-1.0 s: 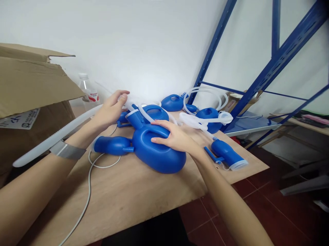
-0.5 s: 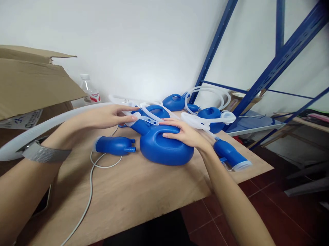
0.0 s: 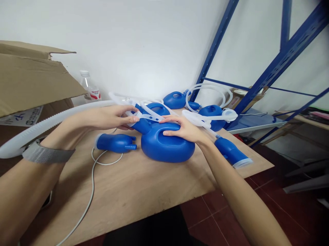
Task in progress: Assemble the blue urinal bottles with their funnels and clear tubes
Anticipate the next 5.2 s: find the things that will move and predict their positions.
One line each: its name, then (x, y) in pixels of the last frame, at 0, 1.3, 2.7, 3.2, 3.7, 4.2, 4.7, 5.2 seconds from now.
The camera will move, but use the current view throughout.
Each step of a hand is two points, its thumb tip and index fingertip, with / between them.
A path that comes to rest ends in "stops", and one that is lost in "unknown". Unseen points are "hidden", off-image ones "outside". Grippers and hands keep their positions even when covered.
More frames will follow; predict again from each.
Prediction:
blue funnel with handle: (116, 143) (116, 143) (124, 143) (131, 160) (158, 161) (155, 133) (127, 111) (124, 112)
clear corrugated tube: (150, 111) (150, 111) (150, 111) (161, 114) (179, 118) (188, 108) (175, 98) (169, 101)
left hand: (141, 118)/(140, 115) (151, 120)/(143, 123) (128, 151)/(127, 131) (135, 168)/(141, 149) (158, 163)/(166, 148) (153, 140)/(168, 130) (137, 121)/(142, 107) (137, 122)/(143, 110)
right hand: (161, 134)/(158, 123) (150, 125)/(147, 125) (187, 131)/(182, 122) unknown

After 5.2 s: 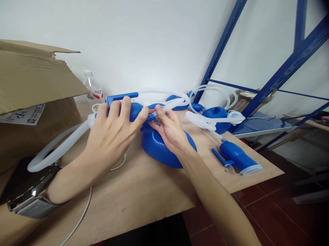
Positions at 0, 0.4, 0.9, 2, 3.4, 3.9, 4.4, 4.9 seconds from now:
blue funnel with handle: (126, 113) (127, 116) (129, 113) (144, 113) (129, 105) (115, 90) stops
clear corrugated tube: (174, 102) (176, 108) (178, 107) (181, 98) (189, 109) (182, 101) (179, 103) (174, 106)
left hand: (139, 123)/(146, 111) (141, 125)/(144, 114) (141, 125)/(147, 110) (151, 127)/(143, 95) (143, 128)/(121, 62) (133, 116)/(105, 36) (133, 116)/(106, 39) (132, 118)/(110, 42)
right hand: (155, 102)/(157, 110) (156, 107)/(154, 113) (157, 111)/(155, 113) (162, 111)/(165, 111) (163, 110)/(163, 112) (181, 104)/(163, 111) (174, 104)/(164, 116) (159, 109)/(154, 114)

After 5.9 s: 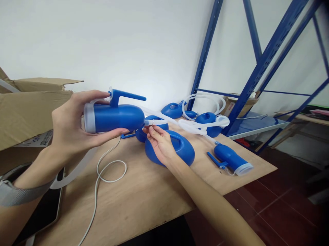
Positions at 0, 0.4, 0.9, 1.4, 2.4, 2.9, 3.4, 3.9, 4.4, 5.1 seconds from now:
blue funnel with handle: (115, 118) (118, 120) (118, 122) (121, 128) (118, 121) (119, 121) (125, 126) stops
left hand: (129, 133)/(110, 88) (131, 134)/(114, 92) (131, 136)/(114, 93) (132, 141)/(121, 102) (129, 133)/(110, 93) (130, 131)/(112, 97) (136, 137)/(123, 106) (136, 138)/(122, 109) stops
right hand: (147, 127)/(150, 127) (146, 129)/(145, 130) (145, 131)/(143, 134) (148, 133)/(147, 136) (149, 123)/(142, 133) (151, 123)/(144, 133) (150, 124)/(150, 136) (156, 126)/(153, 135) (157, 126)/(149, 130) (155, 126)/(148, 130)

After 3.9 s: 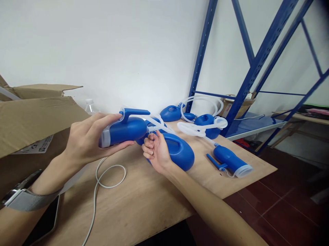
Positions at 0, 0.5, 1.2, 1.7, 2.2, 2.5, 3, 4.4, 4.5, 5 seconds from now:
blue funnel with handle: (123, 131) (123, 130) (122, 130) (123, 130) (124, 132) (124, 132) (128, 134) (140, 138) (138, 138) (124, 129)
clear corrugated tube: (160, 124) (159, 124) (160, 124) (160, 124) (160, 124) (160, 124) (159, 120) (159, 105) (159, 106) (166, 121)
left hand: (135, 142)/(120, 114) (134, 142)/(119, 112) (133, 141)/(119, 113) (133, 142)/(119, 112) (135, 143)/(121, 114) (135, 143)/(120, 115) (138, 145)/(127, 119) (132, 142)/(131, 137) (136, 146)/(136, 139) (136, 141)/(109, 100)
right hand: (154, 129)/(152, 139) (155, 129)/(147, 134) (154, 129)/(147, 134) (155, 124)/(152, 137) (156, 124)/(155, 139) (156, 127)/(156, 139) (156, 129)/(156, 138) (157, 127)/(155, 141) (156, 127)/(153, 140) (162, 121)/(156, 122)

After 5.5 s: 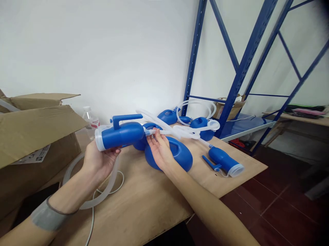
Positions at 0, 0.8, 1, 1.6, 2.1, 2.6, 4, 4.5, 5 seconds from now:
blue funnel with handle: (121, 135) (96, 131) (99, 129) (98, 131) (99, 133) (106, 135) stops
clear corrugated tube: (160, 124) (158, 130) (158, 130) (158, 131) (159, 131) stops
left hand: (110, 135)/(110, 130) (146, 141)/(145, 142) (143, 142)/(144, 145) (138, 144)/(137, 154) (138, 145)/(136, 158) (143, 143)/(136, 155) (142, 144)/(138, 153) (139, 145)/(135, 155) (135, 142)/(131, 154)
right hand: (155, 126)/(155, 129) (143, 137)/(142, 136) (143, 137)/(143, 136) (142, 139)/(142, 137) stops

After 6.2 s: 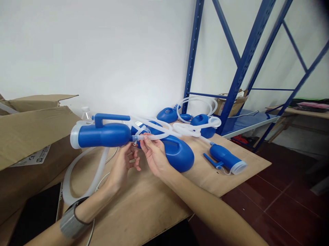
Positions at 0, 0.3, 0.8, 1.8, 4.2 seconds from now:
blue funnel with handle: (102, 135) (107, 131) (133, 150) (140, 162) hidden
clear corrugated tube: (158, 130) (162, 127) (158, 116) (165, 128) hidden
left hand: (135, 140)/(136, 146) (108, 132)/(102, 127) (135, 163)/(121, 149) (137, 174)/(127, 160) (141, 176)/(138, 159)
right hand: (143, 135)/(146, 135) (149, 132)/(150, 133) (159, 122)/(162, 124) (174, 131)/(183, 133) unknown

